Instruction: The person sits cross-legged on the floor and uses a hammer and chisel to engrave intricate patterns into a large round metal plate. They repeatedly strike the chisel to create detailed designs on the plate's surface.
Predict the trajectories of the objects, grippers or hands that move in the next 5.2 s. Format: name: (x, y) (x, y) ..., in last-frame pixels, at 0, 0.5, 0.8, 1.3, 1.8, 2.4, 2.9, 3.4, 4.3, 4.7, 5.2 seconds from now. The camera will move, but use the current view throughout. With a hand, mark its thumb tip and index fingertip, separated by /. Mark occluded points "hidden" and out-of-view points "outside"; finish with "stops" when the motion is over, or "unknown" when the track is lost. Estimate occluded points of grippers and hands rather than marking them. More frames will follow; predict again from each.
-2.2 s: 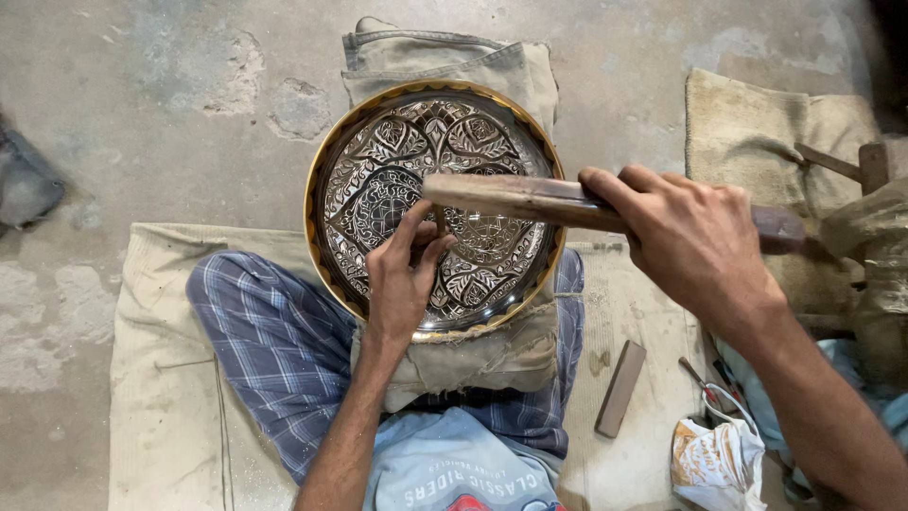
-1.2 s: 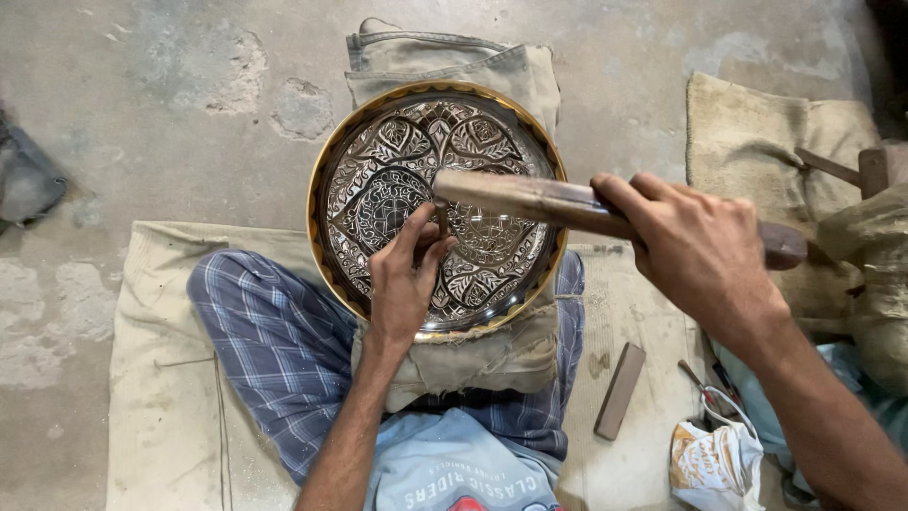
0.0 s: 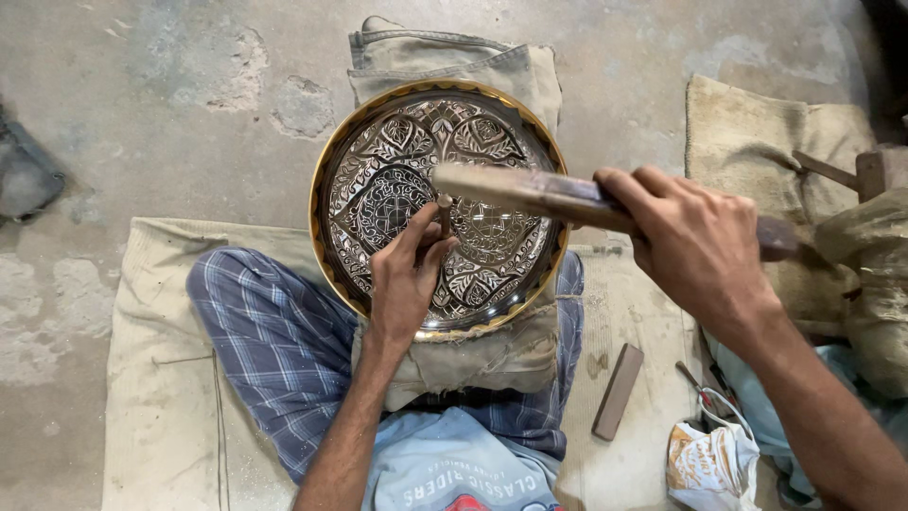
wooden mallet stick: (614, 207) (600, 204) (592, 193) (593, 184) (599, 200) (598, 191) (595, 183) (597, 181) (614, 209) (597, 175) (599, 171)
right hand: (635, 220)/(606, 182) (620, 222)/(606, 176) (612, 227)/(602, 173) (625, 224)/(611, 172) (628, 224)/(609, 180) (622, 208)/(611, 167) (627, 204)/(617, 162) (632, 206)/(618, 162) (635, 219)/(612, 195) (628, 202)/(618, 163) (623, 212)/(617, 165)

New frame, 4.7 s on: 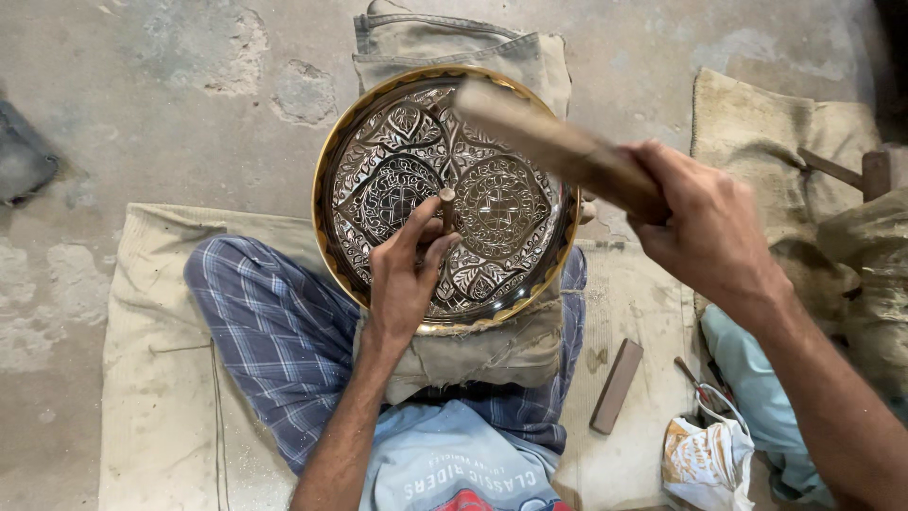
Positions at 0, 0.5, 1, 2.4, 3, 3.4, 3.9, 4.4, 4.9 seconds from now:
wooden mallet stick: (603, 170) (605, 166) (605, 172) (630, 198) (618, 187) (618, 194) (613, 178) (601, 212) (597, 227)
small metal chisel: (447, 212) (449, 215) (449, 213) (450, 217) (450, 217) (452, 217) (455, 219) (438, 225) (479, 220)
left hand: (453, 237)/(441, 196) (449, 237)/(444, 197) (453, 238)/(444, 198) (452, 240)/(445, 200) (454, 243)/(444, 201) (455, 243)/(447, 203) (456, 245)/(446, 206) (444, 234)/(441, 201) (459, 248)/(479, 205)
right hand: (634, 198)/(625, 159) (629, 208)/(624, 160) (631, 220)/(625, 171) (651, 213)/(628, 176) (646, 205)/(634, 166) (643, 218)/(624, 178) (627, 227)/(629, 176) (640, 241)/(626, 199) (602, 268)/(623, 230)

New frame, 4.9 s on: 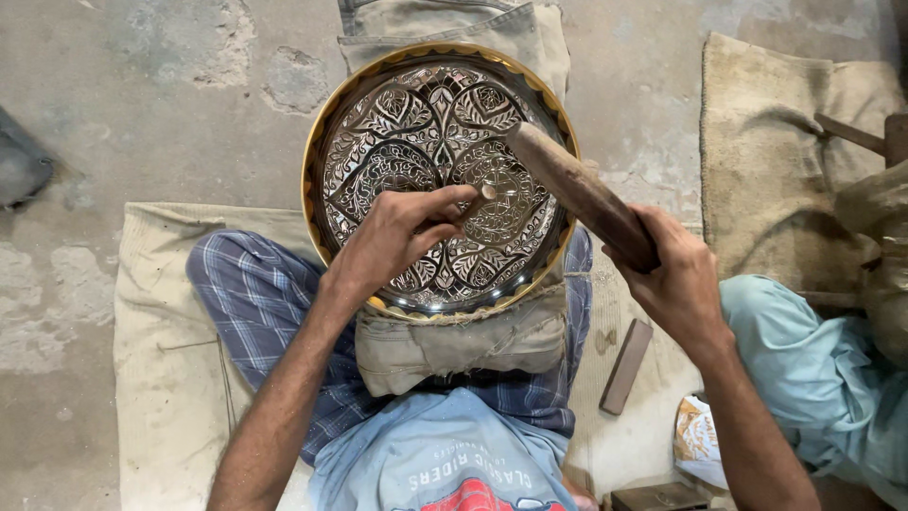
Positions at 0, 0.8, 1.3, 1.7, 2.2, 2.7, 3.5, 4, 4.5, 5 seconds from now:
wooden mallet stick: (599, 207) (600, 229) (595, 225) (594, 231) (603, 233) (604, 223) (624, 212) (607, 226) (599, 233) (606, 235)
right hand: (605, 250)/(626, 210) (627, 256)/(616, 210) (622, 254)/(617, 201) (620, 262)/(607, 211) (625, 255)/(614, 207) (631, 254)/(625, 201) (617, 254)/(643, 196) (623, 264)/(622, 204) (625, 258)/(614, 211) (635, 260)/(621, 213)

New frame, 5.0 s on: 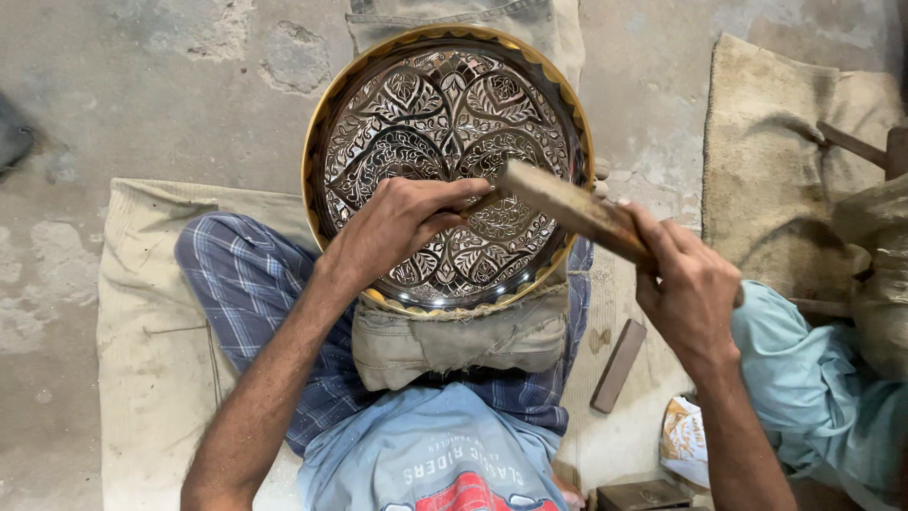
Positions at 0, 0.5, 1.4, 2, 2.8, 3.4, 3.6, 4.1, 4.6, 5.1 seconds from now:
wooden mallet stick: (613, 229) (618, 227) (611, 233) (651, 216) (611, 228) (607, 236) (618, 229) (609, 235) (614, 233) (608, 239)
right hand: (640, 255)/(630, 207) (646, 260)/(634, 207) (640, 267)/(634, 217) (627, 262)/(658, 219) (643, 266)/(642, 217) (637, 270)/(633, 218) (629, 278)/(642, 213) (641, 269)/(636, 220) (645, 263)/(639, 215) (637, 278)/(632, 224)

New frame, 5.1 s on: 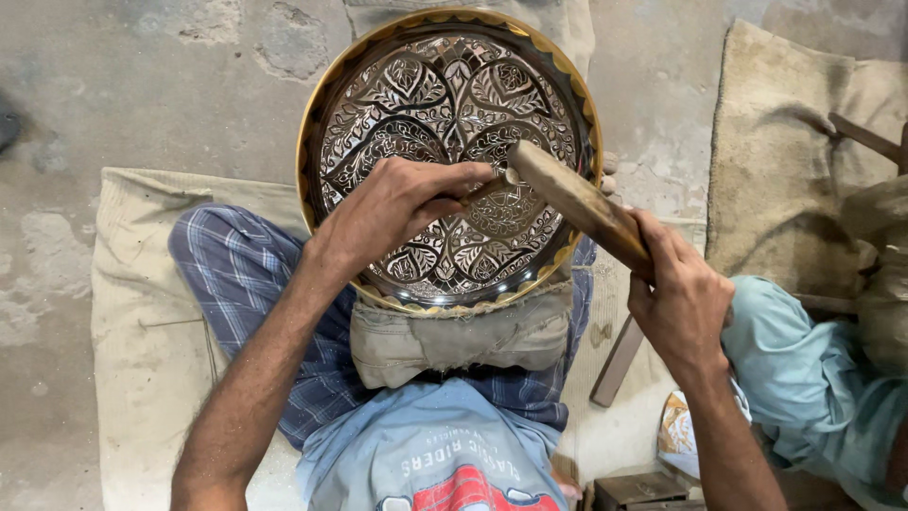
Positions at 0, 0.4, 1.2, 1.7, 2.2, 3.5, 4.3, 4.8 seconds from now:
wooden mallet stick: (613, 230) (662, 206) (634, 221) (614, 227) (612, 229) (629, 226) (659, 215) (633, 226)
right hand: (642, 270)/(639, 214) (633, 253)/(679, 202) (623, 261)/(663, 202) (642, 262)/(649, 209) (638, 266)/(642, 213) (639, 265)/(662, 215) (625, 266)/(654, 226) (621, 277)/(646, 220)

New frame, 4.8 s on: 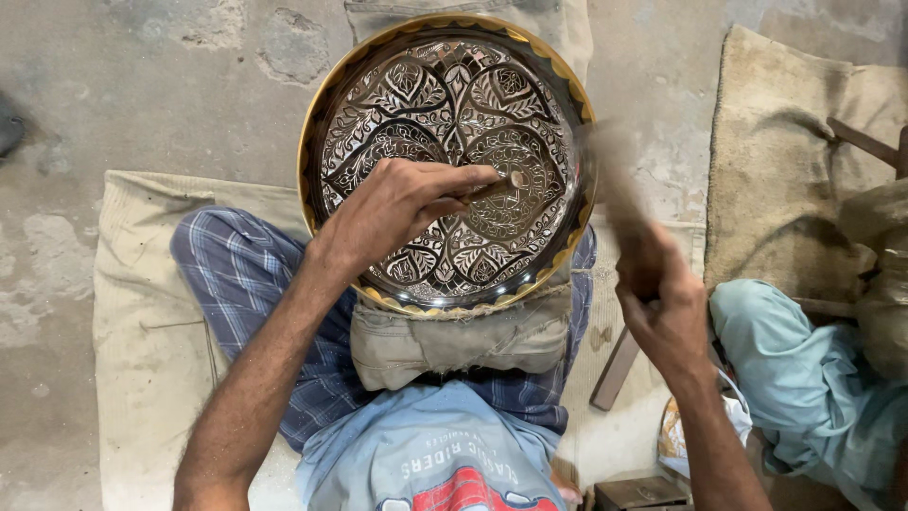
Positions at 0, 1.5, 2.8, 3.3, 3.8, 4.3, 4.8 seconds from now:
wooden mallet stick: (633, 227) (647, 191) (637, 210) (615, 221) (643, 210) (612, 225) (663, 203)
right hand: (621, 279)/(646, 221) (595, 260)/(626, 242) (623, 259)/(655, 209) (627, 263)/(639, 215) (630, 263)/(658, 210) (631, 271)/(640, 219) (631, 255)/(660, 219)

